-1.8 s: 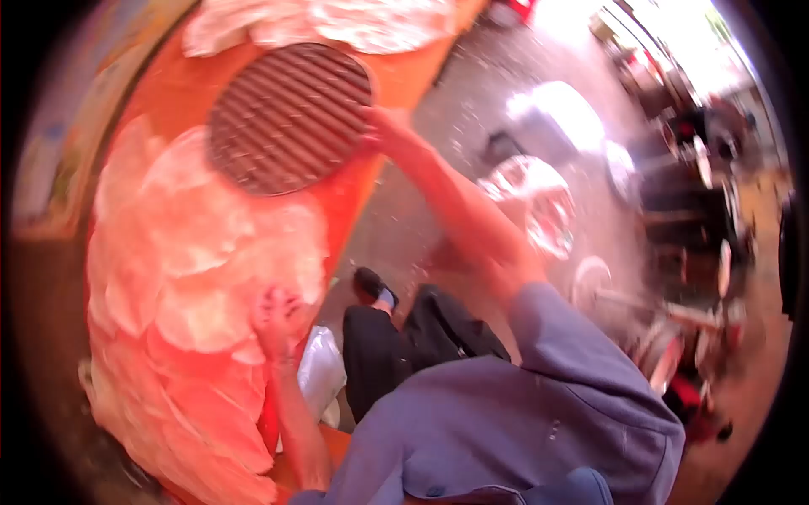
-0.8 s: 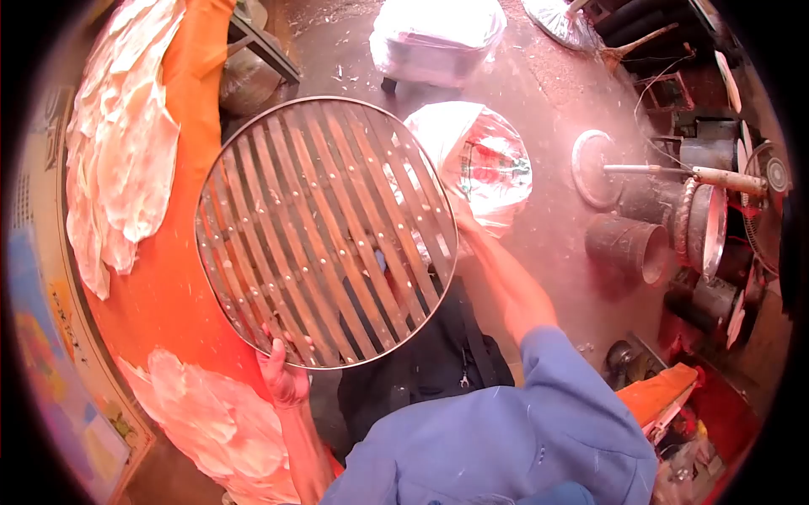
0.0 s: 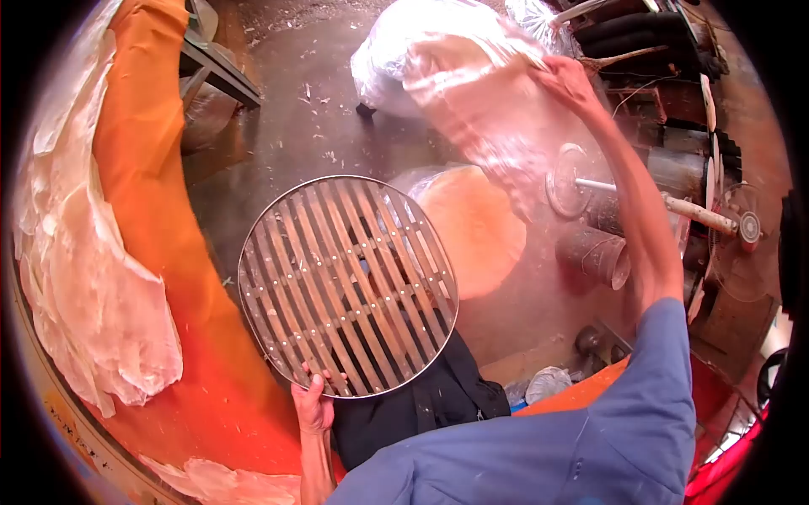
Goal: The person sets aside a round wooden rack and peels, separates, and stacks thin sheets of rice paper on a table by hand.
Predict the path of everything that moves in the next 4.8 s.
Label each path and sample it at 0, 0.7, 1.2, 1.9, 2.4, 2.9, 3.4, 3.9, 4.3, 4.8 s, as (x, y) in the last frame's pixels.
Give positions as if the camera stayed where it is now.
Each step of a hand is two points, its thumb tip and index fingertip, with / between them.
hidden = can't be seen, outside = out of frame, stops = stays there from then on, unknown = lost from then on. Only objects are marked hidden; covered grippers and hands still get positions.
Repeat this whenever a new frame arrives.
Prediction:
round slatted wooden rack: (348, 287) (373, 270) (455, 244) (456, 265) (456, 265) (468, 246) (477, 232) (488, 235) (472, 229) (457, 228)
crinkled plastic cover: (487, 111) (443, 54) stops
plastic-wrapped stack of rice paper: (465, 231) (465, 231) (465, 231) (465, 231) (465, 231) (458, 241) (476, 238) (483, 240) (473, 235) (461, 234)
left hand: (318, 378)/(306, 362) (324, 333)/(324, 320) (391, 267)/(373, 252) (336, 487)/(329, 486) (396, 421)/(392, 414) (400, 272)/(404, 268) (391, 274)/(391, 271) (423, 281)/(426, 276) (385, 265)/(386, 259) (352, 233)/(354, 229)
right hand: (530, 67)/(535, 69) (464, 219)/(477, 209) (505, 268)/(517, 259) (415, 377)/(411, 361) (460, 356)/(459, 352) (504, 234)/(497, 235) (530, 243)/(524, 241) (529, 261)/(521, 260) (530, 227)/(525, 231) (513, 212)/(516, 221)

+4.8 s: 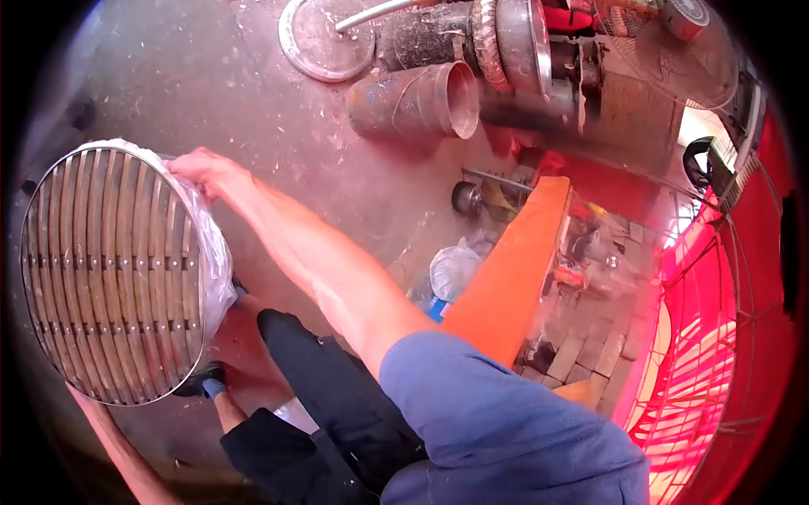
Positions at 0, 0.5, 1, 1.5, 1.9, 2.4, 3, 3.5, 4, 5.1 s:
round slatted wooden rack: (113, 274) (93, 298) stops
plastic-wrapped stack of rice paper: (133, 268) (93, 301) stops
left hand: (69, 372)/(71, 359) (85, 423)/(77, 413) outside outside outside outside outside unknown
right hand: (165, 170)/(179, 180) (230, 217)/(241, 226) outside unknown

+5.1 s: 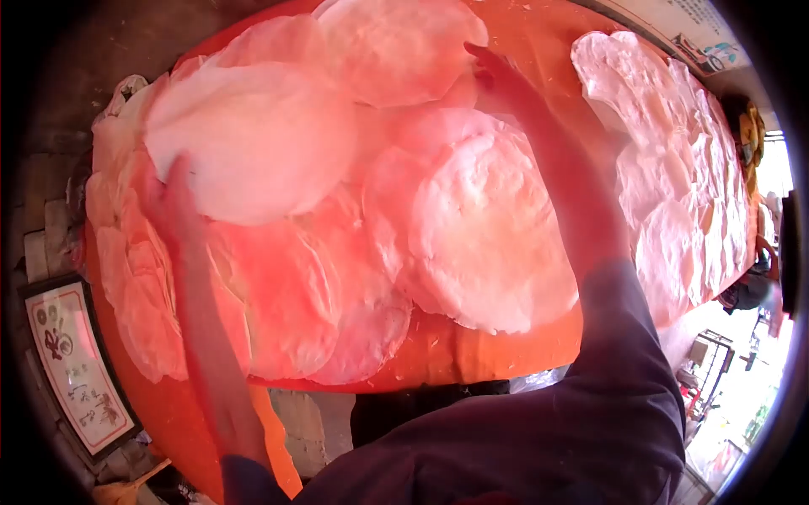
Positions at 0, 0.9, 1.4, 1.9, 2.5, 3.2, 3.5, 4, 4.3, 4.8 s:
round rice paper sheet: (250, 141) (475, 201) (485, 210) (485, 210) hidden hidden hidden hidden hidden hidden
round rice paper sheet: (402, 48) (402, 48) (382, 53) (627, 44) (538, 269) hidden hidden hidden hidden hidden
round rice paper sheet: (272, 48) (272, 48) (260, 81) (203, 101) (458, 184) (475, 234) (475, 234) (475, 234) hidden hidden
round rice paper sheet: (272, 297) (272, 297) (272, 297) (272, 297) (276, 299) (281, 301) (277, 293) (501, 297) (462, 273) (462, 273)
round rice paper sheet: hidden hidden hidden (215, 319) (215, 319) (215, 319) (218, 318) (205, 317) (199, 339) (176, 360)
round rice paper sheet: hidden hidden hidden hidden hidden (337, 337) (337, 337) (337, 337) (314, 302) (278, 370)
left hand: (183, 153)/(167, 136) (288, 176)/(282, 158) (266, 113)/(266, 102) (131, 96)/(130, 87) (352, 219)/(333, 174) (243, 364)/(227, 344) (244, 363)/(231, 343) (210, 354)/(206, 336) (196, 384)/(194, 371) (140, 407)/(130, 377)
right hand: (470, 56)/(472, 68) (469, 219)/(475, 185) (449, 35)/(452, 38) outside (502, 326)/(495, 318) (311, 289)/(331, 272) (312, 279)/(321, 275) (516, 405)/(530, 368) (389, 347)/(402, 326) (345, 386)/(335, 379)

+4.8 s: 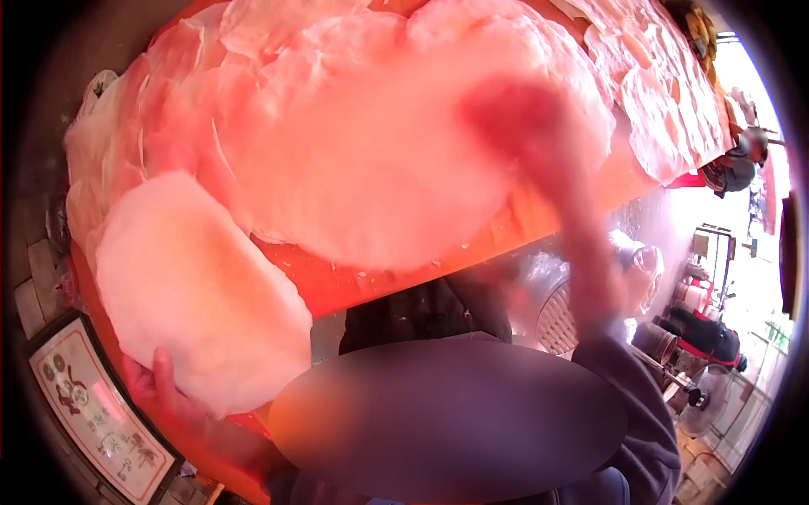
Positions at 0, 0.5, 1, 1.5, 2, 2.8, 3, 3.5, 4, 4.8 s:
round rice paper sheet: (202, 290) (254, 149) (440, 67) (443, 80) (510, 44) (495, 46) hidden hidden hidden hidden
round rice paper sheet: (379, 164) (556, 83) (567, 105) (567, 105) hidden hidden hidden hidden hidden hidden
round rice paper sheet: hidden (382, 79) (382, 79) (382, 79) (382, 79) (311, 84) outside (539, 67) hidden hidden
round rice paper sheet: hidden hidden hidden hidden (212, 166) (186, 150) (166, 124) (401, 70) (500, 85) (500, 85)
round rice paper sheet: hidden hidden hidden hidden hidden hidden (348, 68) (352, 81) (354, 87) (263, 71)
left hand: (155, 349)/(140, 313) (153, 59)/(156, 27) (354, 45)/(347, 29) (345, 114)/(339, 103) (284, 164)/(265, 146) (176, 161)/(167, 149) (152, 154)/(146, 135) outside (299, 150)/(287, 132) (303, 124)/(306, 108)
right hand: (478, 125)/(469, 115) (540, 145)/(525, 115) (527, 175)/(528, 152) (517, 73)/(526, 77) (608, 41)/(613, 40) (367, 43)/(368, 44) outside (508, 122)/(510, 102) (601, 146)/(606, 143) (324, 26)/(283, 16)

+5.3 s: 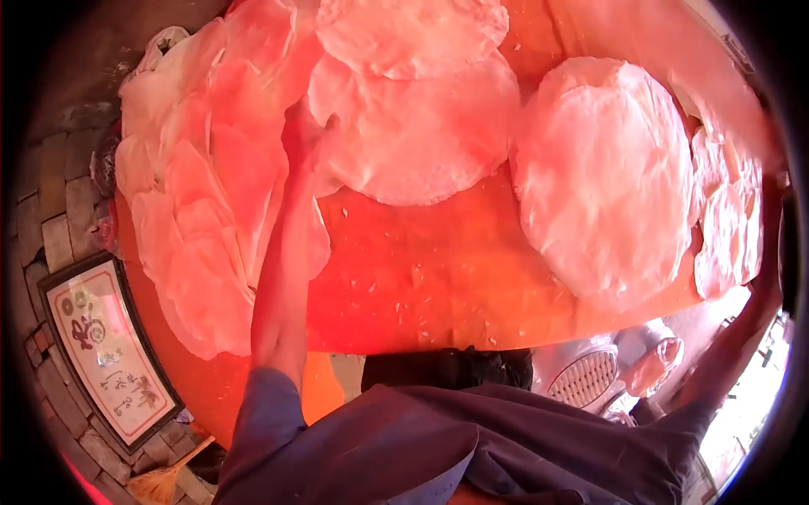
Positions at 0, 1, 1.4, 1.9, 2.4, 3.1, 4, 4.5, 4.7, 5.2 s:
round rice paper sheet: (683, 63) (611, 185) hidden hidden hidden hidden hidden hidden hidden hidden
round rice paper sheet: (417, 126) (527, 39) (605, 180) hidden hidden hidden hidden hidden hidden hidden
round rice paper sheet: (278, 82) (307, 111) (569, 25) (596, 187) (581, 185) (581, 185) hidden hidden hidden hidden
round rice paper sheet: hidden hidden (305, 248) (305, 248) (254, 232) (704, 270) (559, 298) hidden hidden hidden
round rice paper sheet: hidden hidden hidden hidden (195, 229) (214, 231) (652, 324) (674, 391) hidden hidden
round rice paper sheet: hidden hidden hidden hidden hidden hidden (352, 293) (579, 455) (673, 423) (601, 190)
left hand: (333, 113)/(307, 93) (209, 96)/(219, 79) (606, 115)/(613, 96) (521, 316)/(526, 288) (244, 268)/(228, 258) (224, 298)/(217, 291) (376, 349)/(386, 334) (563, 425)/(598, 380) (738, 336)/(765, 275) (446, 236)/(442, 216)
right hand: (747, 144)/(750, 111) (654, 1)/outside (678, 251)/(671, 254) (596, 256)/(594, 245) (294, 241)/(299, 240) (769, 285)/(784, 251) unknown

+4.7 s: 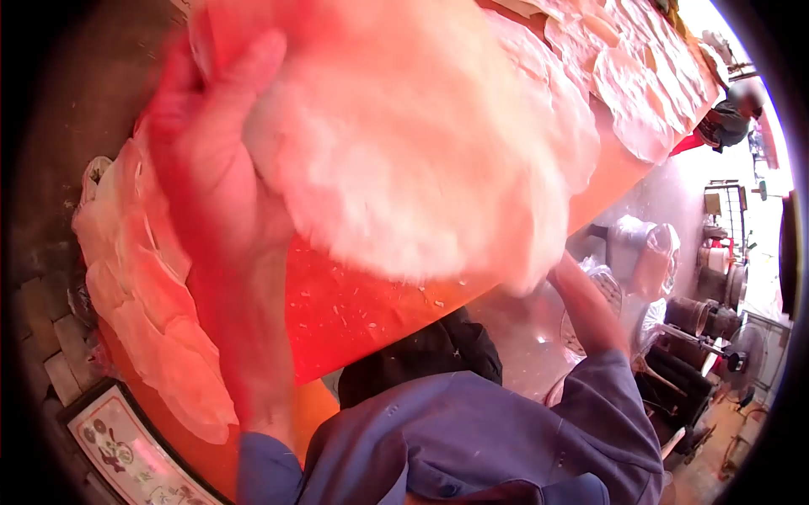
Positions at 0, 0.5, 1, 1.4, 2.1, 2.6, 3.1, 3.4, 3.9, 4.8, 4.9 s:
round rice paper sheet: (404, 139) (439, 113) (401, 110) (401, 110) hidden hidden hidden hidden hidden hidden hidden
round rice paper sheet: (227, 162) (227, 162) (225, 167) (231, 176) (444, 81) (444, 81) hidden hidden hidden hidden hidden
round rice paper sheet: hidden hidden (165, 221) (167, 215) (272, 236) (317, 263) (386, 45) (432, 109) stops
round rice paper sheet: hidden hidden hidden hidden (197, 365) (197, 365) (197, 365) (197, 379) (198, 381) (217, 338) (216, 338)
left hand: (290, 27)/outside (333, 223)/(326, 211) (195, 247)/(181, 231) (185, 251)/(180, 238) (312, 290)/(318, 266) (388, 310)/(388, 273) (315, 333)/(292, 313) (237, 374)/(222, 369) (181, 374)/(170, 372) (173, 355)/(163, 349) (170, 351)/(165, 348)
right hand: (463, 205)/(464, 175) (434, 128)/(445, 87) (259, 146)/(272, 148) (239, 127)/(243, 126) (366, 185)/(377, 163) (379, 207)/(357, 156) (482, 121)/(462, 103) (349, 235)/(334, 218) (209, 362)/(214, 360) (240, 305)/(248, 306) (240, 307)/(247, 306)

